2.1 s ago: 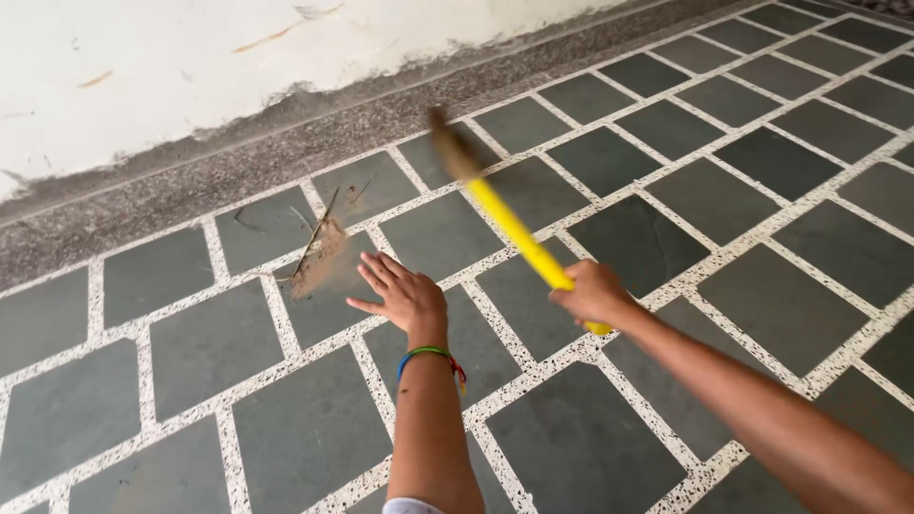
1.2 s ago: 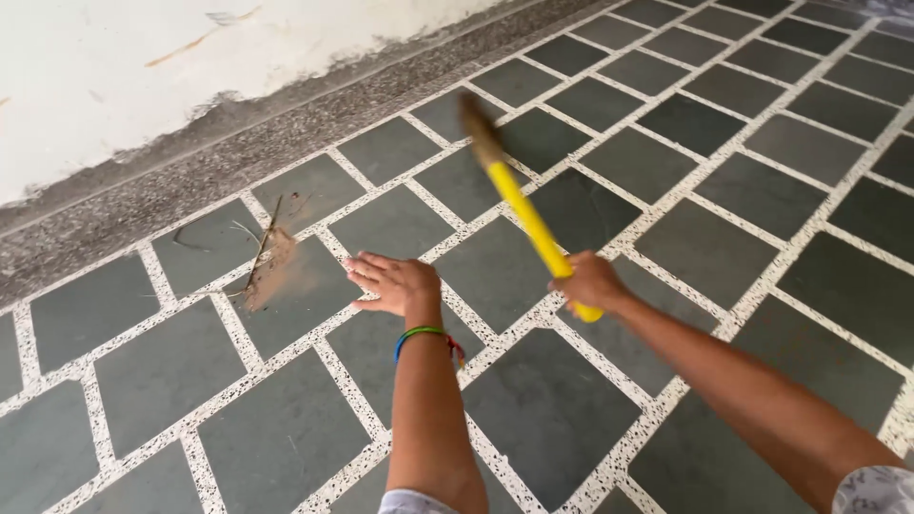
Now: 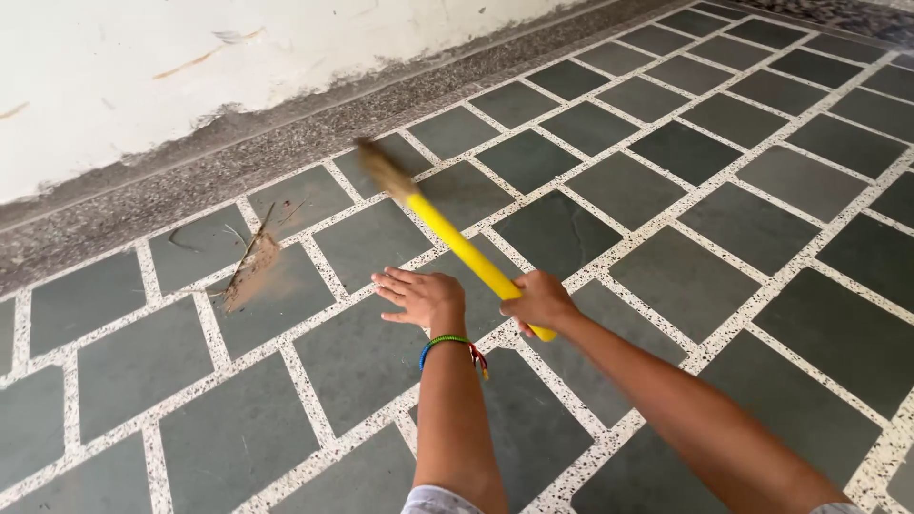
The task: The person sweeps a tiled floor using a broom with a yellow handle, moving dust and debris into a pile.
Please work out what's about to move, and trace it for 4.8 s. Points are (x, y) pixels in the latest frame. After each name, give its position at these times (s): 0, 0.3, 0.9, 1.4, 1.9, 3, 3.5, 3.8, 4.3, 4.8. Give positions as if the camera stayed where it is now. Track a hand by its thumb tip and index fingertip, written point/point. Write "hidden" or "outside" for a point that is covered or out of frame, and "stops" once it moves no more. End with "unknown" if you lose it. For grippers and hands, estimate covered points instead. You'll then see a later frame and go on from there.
grass broom with yellow handle: (451, 237) (482, 218) (425, 227) (391, 180) (307, 198) (411, 183) (376, 247) (368, 249) (417, 251) (426, 224)
left hand: (429, 278)/(384, 268) (420, 286)/(375, 274) (372, 303)/(322, 303) (294, 290)/(261, 241) (287, 313)/(244, 274) (317, 302)/(283, 270) (304, 310)/(275, 277) (334, 307)/(304, 270) (323, 294)/(296, 259) (370, 286)/(340, 248)
right hand: (506, 310)/(508, 308) (517, 292)/(526, 297) (447, 296)/(451, 299) (403, 227)/(412, 232) (390, 229)/(393, 234) (466, 235)/(467, 241) (411, 301)/(419, 302) (438, 306)/(441, 304) (454, 322)/(463, 326) (478, 301)/(484, 298)

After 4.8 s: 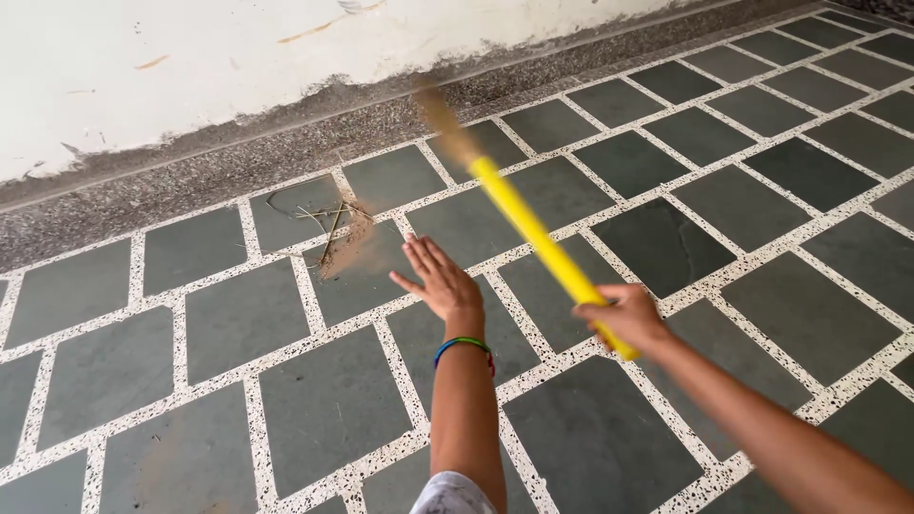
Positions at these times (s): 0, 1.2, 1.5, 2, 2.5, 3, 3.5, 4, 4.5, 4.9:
grass broom with yellow handle: (521, 218) (594, 223) (606, 237) (440, 251) (426, 263) (343, 297) (450, 253) (321, 288) (494, 266) (350, 337)
pile of dust and twigs: (343, 237) (343, 237) (343, 237) (343, 237) (343, 237) (343, 237) (343, 237) (343, 237) (343, 237) (289, 267)
left hand: (448, 279)/(421, 235) (474, 291)/(448, 250) (456, 304)/(430, 262) (414, 293)/(381, 257) (358, 329)/(314, 304) (286, 414)/(253, 372) (340, 373)/(304, 336) (289, 402)/(256, 357) (356, 354)/(324, 316) (299, 375)/(261, 340)
right hand: (574, 310)/(578, 308) (596, 299)/(600, 304) (610, 329)/(615, 332) (468, 327)/(471, 332) (442, 311)/(452, 328) (371, 337)/(388, 355) (469, 280)/(479, 304) (368, 314)/(386, 334) (513, 306)/(523, 325) (386, 406)/(407, 417)

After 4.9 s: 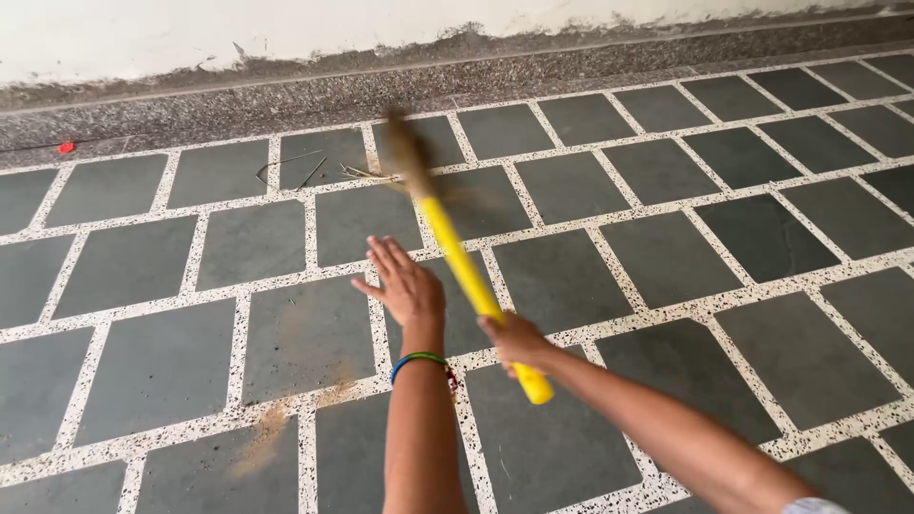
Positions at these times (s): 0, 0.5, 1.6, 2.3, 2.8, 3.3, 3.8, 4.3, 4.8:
grass broom with yellow handle: (456, 253) (509, 194) (590, 196) (472, 242) (706, 238) (566, 244) (782, 270) (711, 291) (647, 251)
pile of dust and twigs: (403, 184) (304, 199) stops
left hand: (411, 273)/(384, 236) (422, 257)/(397, 215) (471, 255)/(446, 216) (429, 255)/(410, 210) (595, 267)/(564, 231) (566, 259)/(531, 232) (636, 234)/(595, 215) (626, 270)/(582, 249) (587, 279)/(542, 259)
right hand: (480, 318)/(492, 334) (531, 250)/(534, 271) (603, 248)/(608, 272) (508, 302)/(527, 325) (700, 296)/(699, 319) (598, 312)/(598, 337) (780, 330)/(771, 352) (700, 357)/(705, 394) (652, 314)/(652, 344)

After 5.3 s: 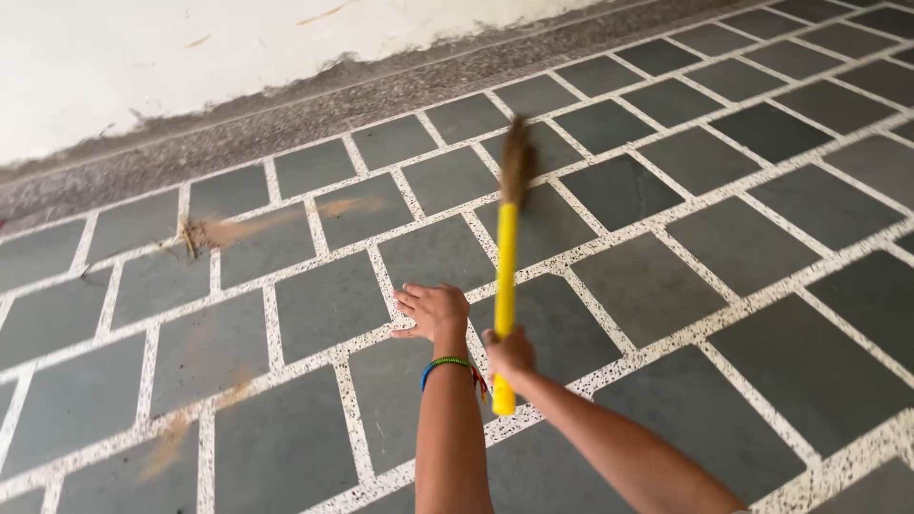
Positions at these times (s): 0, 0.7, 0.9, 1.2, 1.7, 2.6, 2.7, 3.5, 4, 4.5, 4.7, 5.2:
grass broom with yellow handle: (507, 263) (449, 270) (354, 326) (245, 336) (418, 282) (480, 273) (480, 283) (463, 233) (379, 237) (449, 205) (425, 194) (391, 204)
pile of dust and twigs: (201, 236) (201, 236) (201, 236) (140, 265) (154, 261) stops
left hand: (440, 287)/(404, 286) (338, 346)/(300, 331) (284, 358)/(246, 342) (240, 371)/(195, 364) (270, 337)/(235, 332) (365, 314)/(329, 304) (366, 316)/(331, 310) (353, 311)/(320, 297) (352, 309)/(324, 287) (361, 313)/(340, 272) (340, 321)/(315, 280) (296, 330)/(266, 294)
right hand: (487, 331)/(505, 337) (431, 360)/(447, 359) (355, 419)/(378, 408) (292, 405)/(311, 408) (416, 350)/(424, 355) (464, 345)/(471, 348) (467, 358)/(474, 358) (456, 290)/(462, 289) (400, 295)/(406, 290) (454, 263)/(459, 259) (437, 253)/(440, 241) (434, 275)/(434, 256)

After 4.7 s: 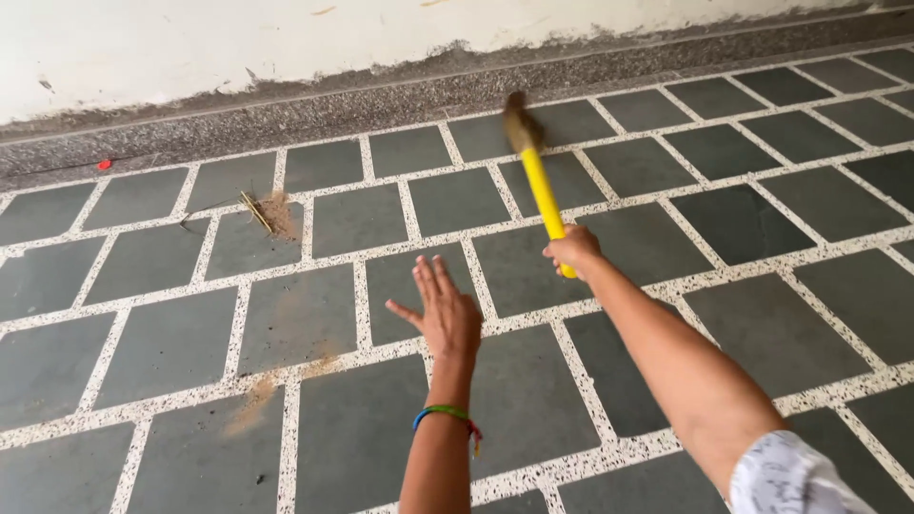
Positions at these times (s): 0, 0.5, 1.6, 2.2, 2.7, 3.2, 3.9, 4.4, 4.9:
grass broom with yellow handle: (541, 188) (511, 193) (492, 193) (559, 184) (580, 199) (383, 228) (431, 247) (397, 214) (418, 217)
left hand: (452, 304)/(433, 259) (408, 306)/(384, 266) (417, 308)/(394, 268) (449, 307)/(427, 261) (434, 307)/(408, 269) (365, 319)/(331, 286) (343, 320)/(308, 285) (358, 312)/(318, 280) (323, 323)/(281, 294)
right hand: (545, 250)/(548, 239) (545, 273)/(546, 253) (505, 268)/(508, 257) (581, 244)/(580, 235) (599, 260)/(600, 252) (429, 294)/(432, 266) (450, 324)/(452, 317) (446, 301)/(450, 276) (430, 279)/(433, 272)

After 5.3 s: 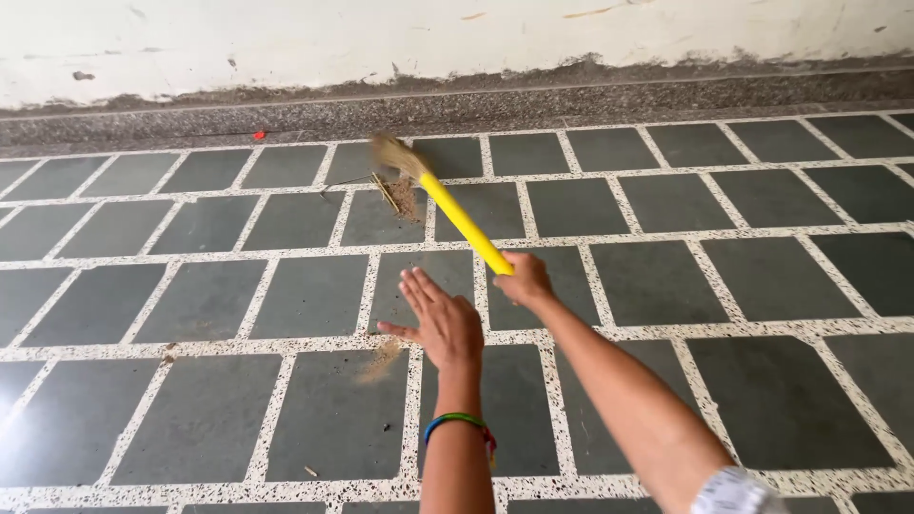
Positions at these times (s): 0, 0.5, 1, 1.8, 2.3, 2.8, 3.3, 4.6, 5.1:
grass broom with yellow handle: (451, 210) (628, 224) (508, 247) (833, 308) (752, 284) outside (774, 344) (627, 310) (692, 355)
left hand: (444, 302)/(409, 270) (508, 279)/(474, 246) (495, 282)/(457, 251) (724, 329)/(675, 300) (780, 326)/(717, 297) (857, 359)/(790, 320) (778, 370)/(712, 340) (619, 402)/(568, 387) (537, 459)/(497, 416)
right hand: (495, 278)/(498, 254) (625, 290)/(629, 280) (530, 313)/(539, 323) (825, 419)/(838, 414) (829, 444)/(830, 417) outside (804, 502)/(802, 476) (655, 443)/(663, 421) (672, 491)/(700, 460)

